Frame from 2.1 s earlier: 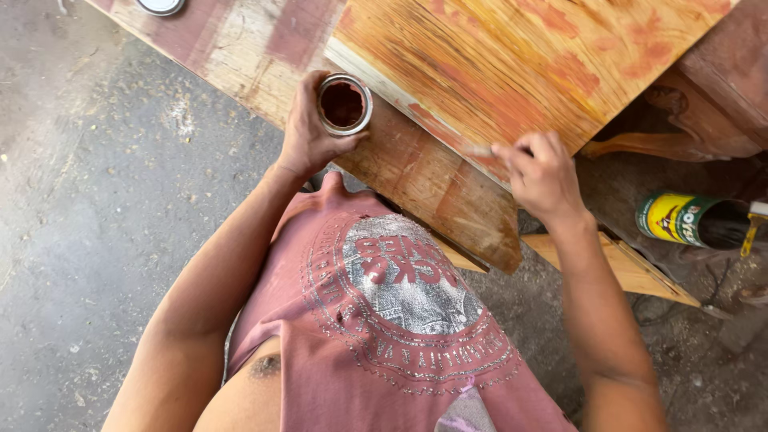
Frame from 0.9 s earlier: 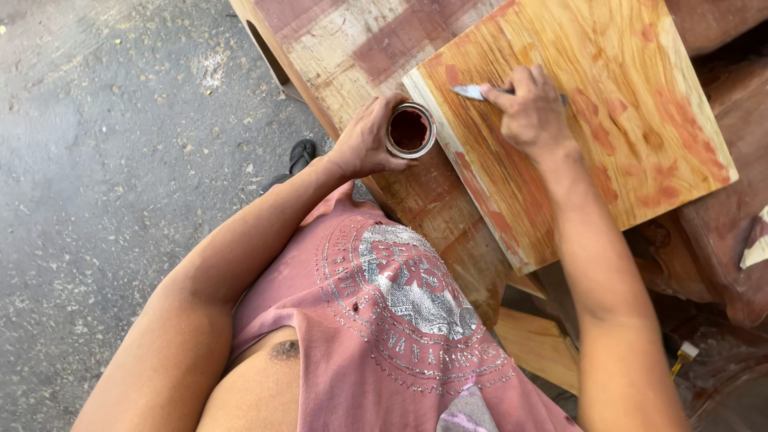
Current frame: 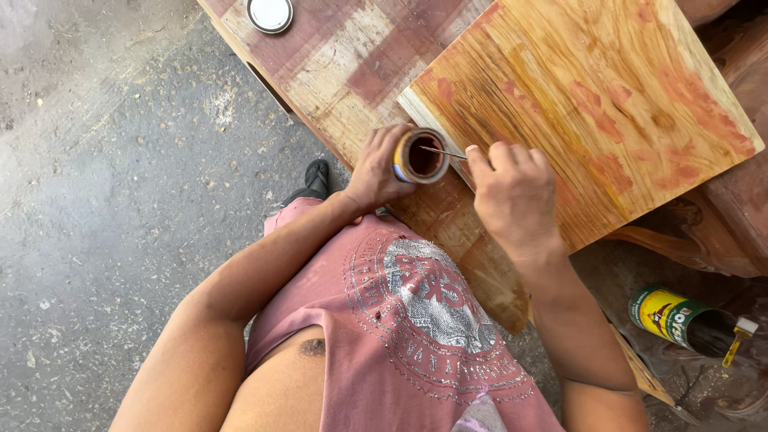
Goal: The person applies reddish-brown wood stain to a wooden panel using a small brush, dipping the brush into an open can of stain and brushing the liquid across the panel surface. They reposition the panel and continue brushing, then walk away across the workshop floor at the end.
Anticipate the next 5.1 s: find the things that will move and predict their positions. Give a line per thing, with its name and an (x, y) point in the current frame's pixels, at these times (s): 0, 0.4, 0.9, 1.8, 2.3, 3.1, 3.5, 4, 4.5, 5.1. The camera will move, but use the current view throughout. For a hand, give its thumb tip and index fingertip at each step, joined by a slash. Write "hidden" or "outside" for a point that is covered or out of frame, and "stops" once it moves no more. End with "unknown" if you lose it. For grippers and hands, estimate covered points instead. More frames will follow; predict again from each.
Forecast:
small can of reddish-brown stain: (420, 156) (400, 137) (366, 72) (368, 73) (368, 72) (366, 72) (367, 72) (367, 72) (364, 73) (358, 76)
small putty knife with dark handle: (454, 155) (456, 143) (438, 102) (443, 97) (434, 102) (429, 115) (433, 84) (458, 120) (453, 111) (465, 141)
left hand: (414, 183)/(410, 127) (407, 165)/(382, 108) (387, 101)/(339, 55) (389, 101)/(339, 56) (389, 100)/(340, 55) (388, 98)/(338, 54) (388, 98)/(339, 54) (389, 98)/(338, 53) (390, 96)/(334, 52) (379, 96)/(326, 53)
right hand: (482, 167)/(474, 152) (482, 150)/(478, 147) (461, 113)/(448, 101) (457, 116)/(449, 106) (452, 115)/(442, 105) (448, 116)/(437, 108) (458, 85)/(445, 86) (487, 115)/(470, 115) (478, 109)/(462, 110) (491, 140)/(473, 141)

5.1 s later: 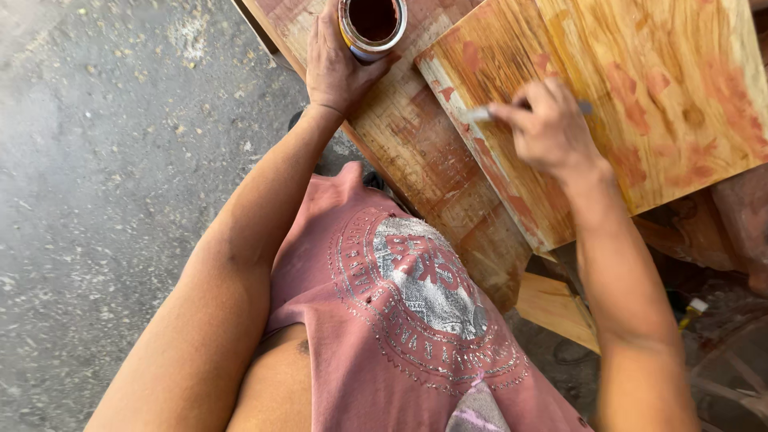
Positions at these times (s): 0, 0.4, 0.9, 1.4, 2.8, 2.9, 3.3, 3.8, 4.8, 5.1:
small putty knife with dark handle: (484, 114) (508, 155) (494, 122) (494, 94) (496, 49) (495, 43) (479, 80) (494, 69) (491, 146) (441, 75)
left hand: (393, 51)/outside (399, 52)/outside (396, 53)/outside (397, 50)/outside (401, 59)/outside (399, 59)/outside (399, 57)/outside (391, 60)/(341, 1) (350, 68)/outside (352, 70)/outside
right hand: (511, 117)/(492, 115) (539, 148)/(510, 152) (523, 117)/(491, 124) (515, 92)/(491, 91) (531, 54)/(511, 53) (532, 44)/(514, 43) (510, 85)/(493, 81) (501, 96)/(492, 81) (455, 161)/(482, 151) (412, 108)/(437, 83)

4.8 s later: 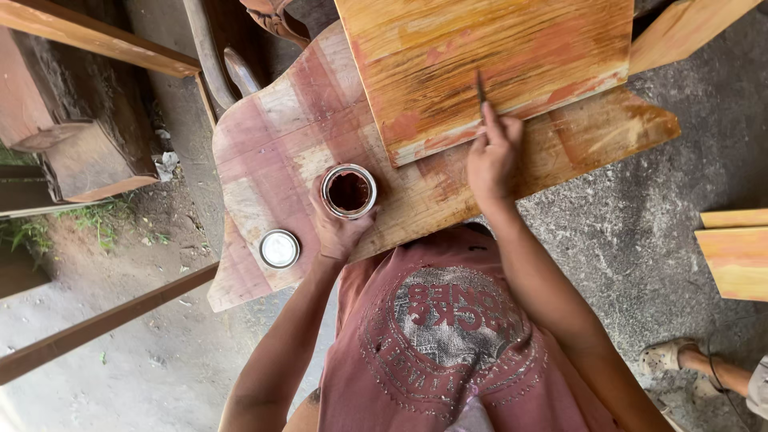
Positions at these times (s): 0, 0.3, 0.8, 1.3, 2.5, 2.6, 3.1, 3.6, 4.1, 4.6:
small can of reddish-brown stain: (348, 192) (353, 190) (353, 187) (348, 182) (423, 210) (414, 201) (394, 185) (408, 192) stops
small putty knife with dark handle: (481, 92) (403, 129) (451, 123) (455, 125) (512, 187) (509, 181) (504, 94) (457, 98) (425, 129) (411, 121)
left hand: (376, 207)/(324, 173) (379, 206)/(332, 169) (378, 208)/(334, 163) (369, 204)/(330, 160) (445, 224)/(405, 194) (439, 215)/(399, 185) (417, 206)/(374, 167) (425, 209)/(386, 167) (426, 210)/(387, 168) (418, 213)/(383, 169)
right hand: (482, 131)/(483, 104) (421, 161)/(410, 136) (461, 148)/(458, 124) (462, 153)/(455, 128) (524, 202)/(521, 189) (521, 198)/(516, 183) (514, 123)/(514, 106) (463, 133)/(459, 108) (448, 151)/(443, 132) (441, 129)/(432, 113)

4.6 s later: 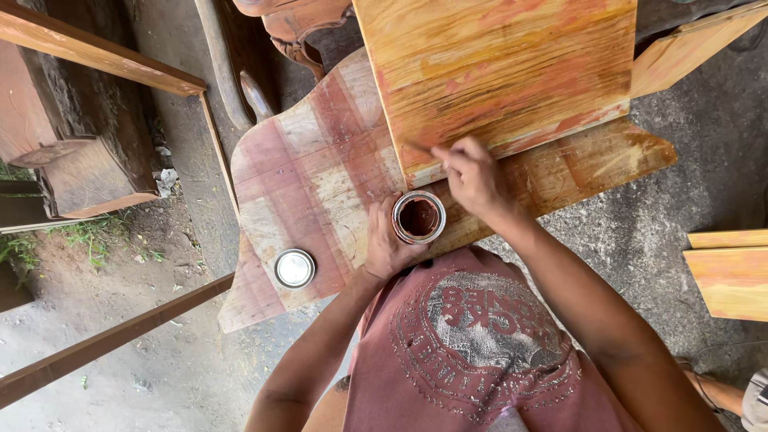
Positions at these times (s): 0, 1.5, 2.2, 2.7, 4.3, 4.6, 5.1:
small can of reddish-brown stain: (418, 217) (419, 213) (373, 213) (378, 203) (367, 216) (336, 162) outside
round metal can lid: (294, 269) (294, 269) (294, 269) (294, 269) (366, 215) (336, 159) (286, 19)
small putty knife with dark handle: (422, 149) (445, 29) (422, 163) (422, 201) (463, 191) (464, 192) (506, 207)
left hand: (429, 237)/(397, 194) (431, 234)/(398, 191) (390, 230)/(348, 196) (391, 222)/(353, 187) (387, 237)/(379, 186) (351, 174)/(341, 119) outside
right hand: (451, 157)/(443, 142) (455, 59)/(448, 41) (443, 167)/(428, 158) (462, 206)/(427, 197) (486, 206)/(479, 189) (487, 210)/(482, 193) (525, 228)/(523, 212)

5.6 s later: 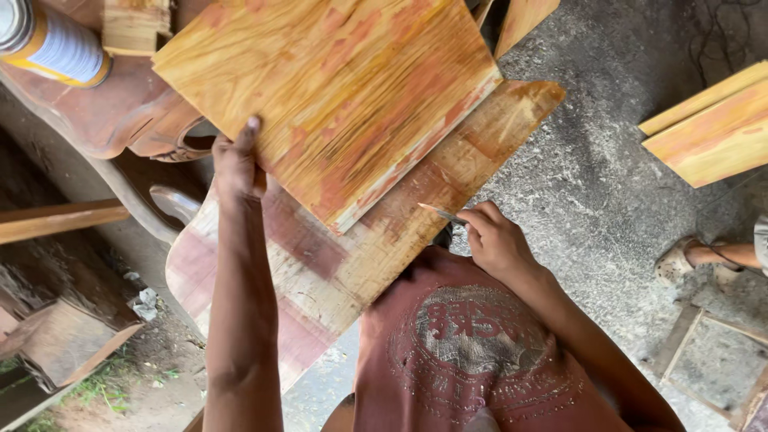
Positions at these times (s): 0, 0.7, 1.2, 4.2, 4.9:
small putty knife with dark handle: (445, 214) (554, 209) (690, 219) outside outside
large wooden panel with reddish patches: (336, 90) (452, 163) (582, 204) outside outside
left hand: (253, 120)/(254, 110) (359, 250)/(347, 235) (568, 272)/(564, 248) outside outside
right hand: (470, 228)/(463, 215) (570, 223)/(569, 213) (696, 232)/(697, 224) outside outside

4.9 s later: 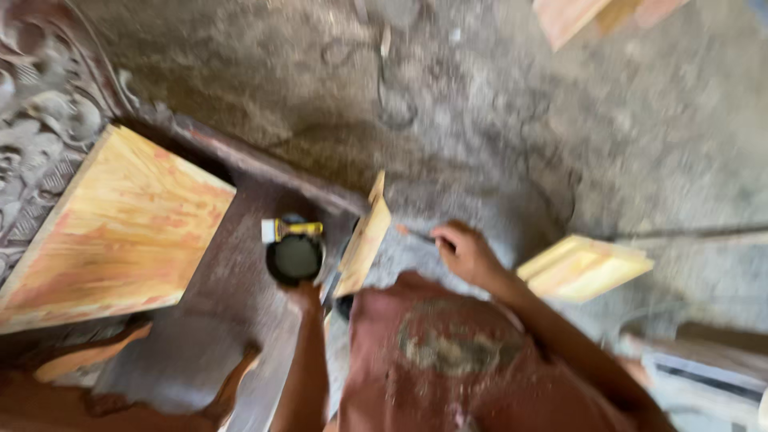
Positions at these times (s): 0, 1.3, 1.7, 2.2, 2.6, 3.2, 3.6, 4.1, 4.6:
small putty knife with dark handle: (421, 235) (561, 264) (601, 324) (635, 380) (736, 378) outside outside outside outside
green and yellow paint can with brush on top: (295, 253) (280, 250) stops
left hand: (299, 280)/(277, 284) (525, 294)/(521, 287) (552, 353)/(544, 352) (567, 418)/(558, 413) (677, 394)/(662, 398) outside/(764, 430) outside outside outside
right hand: (436, 242)/(433, 233) (570, 277)/(566, 269) (608, 338)/(608, 327) (645, 390)/(642, 382) (742, 389)/(743, 381) outside outside outside outside

